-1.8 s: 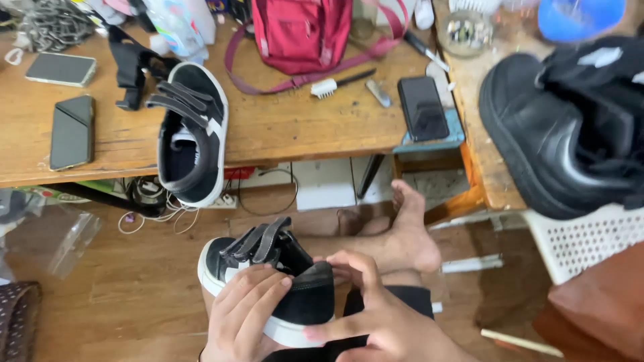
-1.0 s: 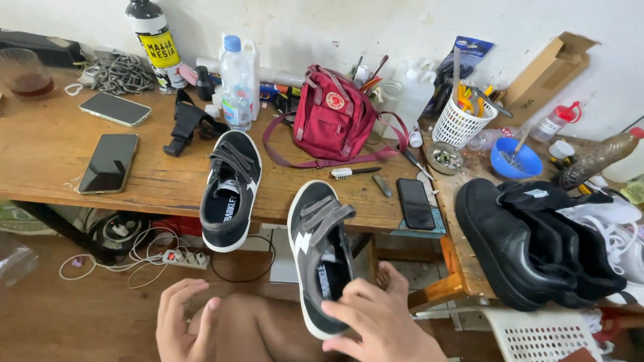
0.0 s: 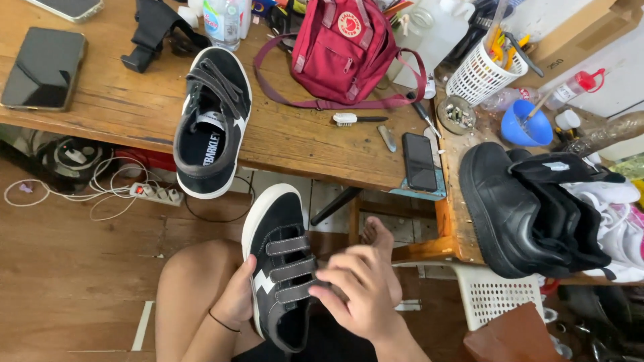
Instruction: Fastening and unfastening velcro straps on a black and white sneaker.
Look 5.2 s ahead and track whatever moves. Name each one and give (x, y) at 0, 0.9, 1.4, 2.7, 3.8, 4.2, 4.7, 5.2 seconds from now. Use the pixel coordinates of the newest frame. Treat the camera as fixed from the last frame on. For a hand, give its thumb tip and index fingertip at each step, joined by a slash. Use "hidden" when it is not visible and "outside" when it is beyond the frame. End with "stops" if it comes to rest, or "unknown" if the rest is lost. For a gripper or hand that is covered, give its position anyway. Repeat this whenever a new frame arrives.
black and white velcro sneaker: (281, 267) (285, 275) (294, 268) (294, 272) (287, 280) (308, 287) (304, 277) (314, 297)
left hand: (253, 256)/(282, 246) (268, 254)/(291, 252) (287, 241)/(298, 250) (293, 252)/(297, 262) (262, 246)/(298, 256) (292, 277)/(321, 259) (289, 286)/(307, 253) (273, 298)/(303, 276)
right hand: (310, 290)/(318, 278) (363, 239)/(361, 247) (302, 270)/(293, 280) (300, 290)/(304, 302) (378, 283)/(382, 297) (392, 287)/(391, 303) (396, 296)/(394, 312) (418, 320)/(419, 338)

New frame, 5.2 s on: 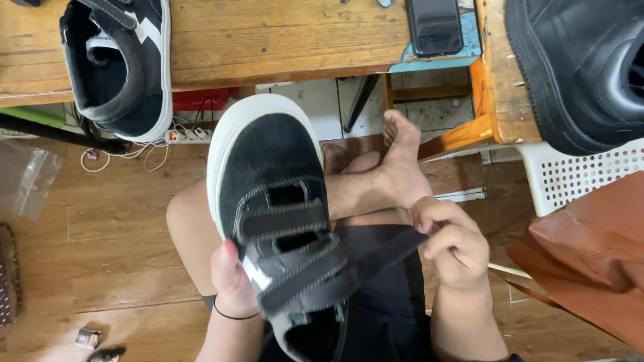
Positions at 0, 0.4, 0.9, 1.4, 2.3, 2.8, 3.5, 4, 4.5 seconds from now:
black and white velcro sneaker: (282, 229) (288, 207) (289, 215) (302, 232) (255, 207) (257, 193) (255, 197) (262, 211) (265, 206)
left hand: (230, 239)/(265, 208) (249, 190)/(288, 178) (255, 206)/(286, 184) (256, 214)/(289, 201) (275, 250)/(191, 187) (264, 220)/(196, 179) (246, 224)/(204, 196) (195, 195)/(224, 190) (270, 181)/(265, 161)
right hand: (426, 234)/(426, 254) (343, 253)/(351, 241) (318, 221)/(317, 203) (357, 166)/(371, 174) (294, 189)/(281, 173) (266, 210)/(268, 168) (270, 221)/(280, 194) (293, 241)/(280, 222) (283, 235)/(286, 225)

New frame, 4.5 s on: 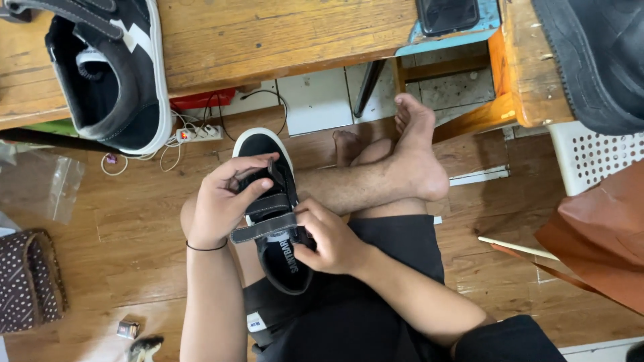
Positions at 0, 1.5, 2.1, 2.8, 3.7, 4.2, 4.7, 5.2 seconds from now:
left hand: (275, 185)/(269, 165) (283, 191)/(281, 189) (289, 189)/(283, 188) (270, 239)/(252, 181) (265, 249)/(244, 218) (263, 248)/(227, 228) (259, 246)/(220, 227) (263, 244)/(240, 213)
right hand: (293, 239)/(295, 228) (302, 197)/(290, 170) (302, 197)/(290, 172) (292, 179)/(282, 173) (296, 175)/(281, 177) (244, 188)/(242, 193) (241, 190)/(242, 189) (247, 181)/(250, 172)

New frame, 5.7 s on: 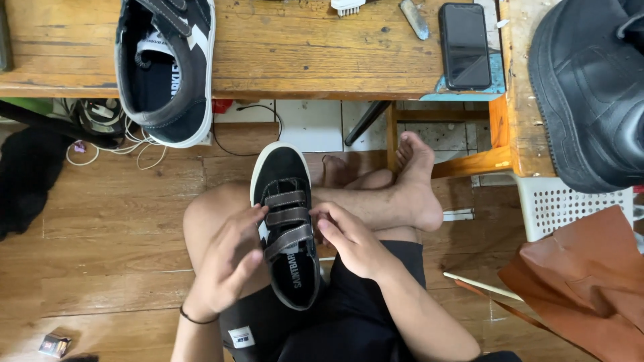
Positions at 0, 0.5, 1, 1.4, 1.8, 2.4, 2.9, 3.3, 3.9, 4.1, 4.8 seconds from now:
left hand: (259, 252)/(265, 216) (278, 217)/(266, 233) (239, 232)/(237, 253) (264, 242)/(270, 209) (298, 232)/(310, 212) (324, 241)/(320, 230) (313, 230)/(327, 212) (301, 235)/(302, 226) (307, 236)/(309, 231) (308, 232)/(307, 228) (319, 241)/(307, 211)
right hand: (320, 219)/(308, 219) (301, 247)/(305, 218) (309, 240)/(309, 224) (315, 228)/(313, 221) (308, 232)/(310, 229) (318, 228)/(311, 229) (315, 227)/(307, 228) (314, 227)/(302, 227) (313, 227)/(304, 229) (313, 227)/(303, 228) (313, 217)/(317, 225)

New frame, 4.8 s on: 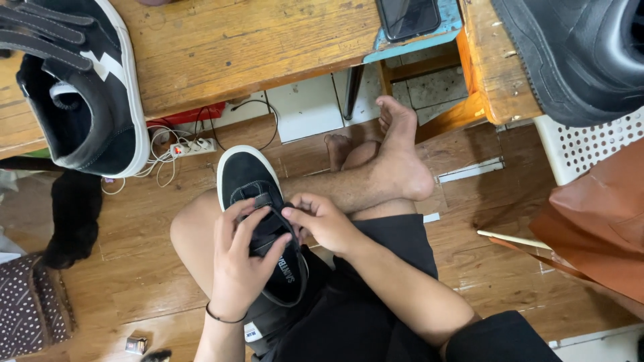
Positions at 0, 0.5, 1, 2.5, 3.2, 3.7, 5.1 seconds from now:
black and white velcro sneaker: (262, 223) (261, 226) (247, 226) (259, 222) (254, 223) (257, 224) (252, 221)
left hand: (287, 237)/(266, 211) (255, 253)/(229, 228) (223, 258)/(229, 232) (240, 228)/(242, 221) (247, 261)/(237, 256) (153, 274)/(135, 267) (259, 253)/(256, 246)
right hand: (285, 212)/(292, 219) (316, 193)/(323, 198) (258, 220)/(253, 222) (293, 246)/(288, 227) (280, 249)/(274, 218) (290, 253)/(277, 223) (286, 239)/(287, 233)

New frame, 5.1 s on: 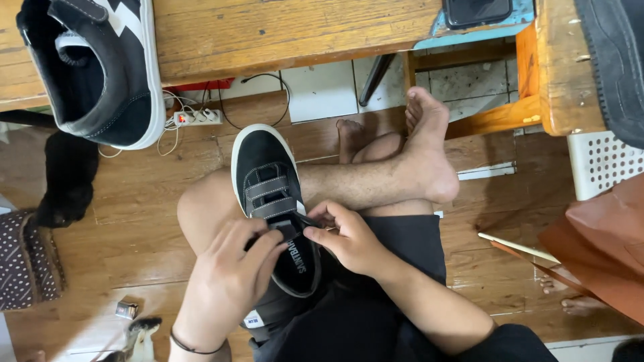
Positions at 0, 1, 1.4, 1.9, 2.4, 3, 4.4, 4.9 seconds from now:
left hand: (281, 246)/(278, 238) (302, 236)/(297, 236) (303, 238)/(300, 239) (301, 234)/(302, 232) (259, 240)/(253, 229) (293, 258)/(277, 216) (260, 236)/(264, 234) (272, 252)/(268, 239)
right hand: (305, 231)/(306, 224) (304, 237)/(307, 226) (306, 237)/(307, 226) (308, 243)/(307, 227) (336, 207)/(338, 212) (325, 230)/(315, 220) (314, 236)/(304, 212) (305, 233)/(307, 219)

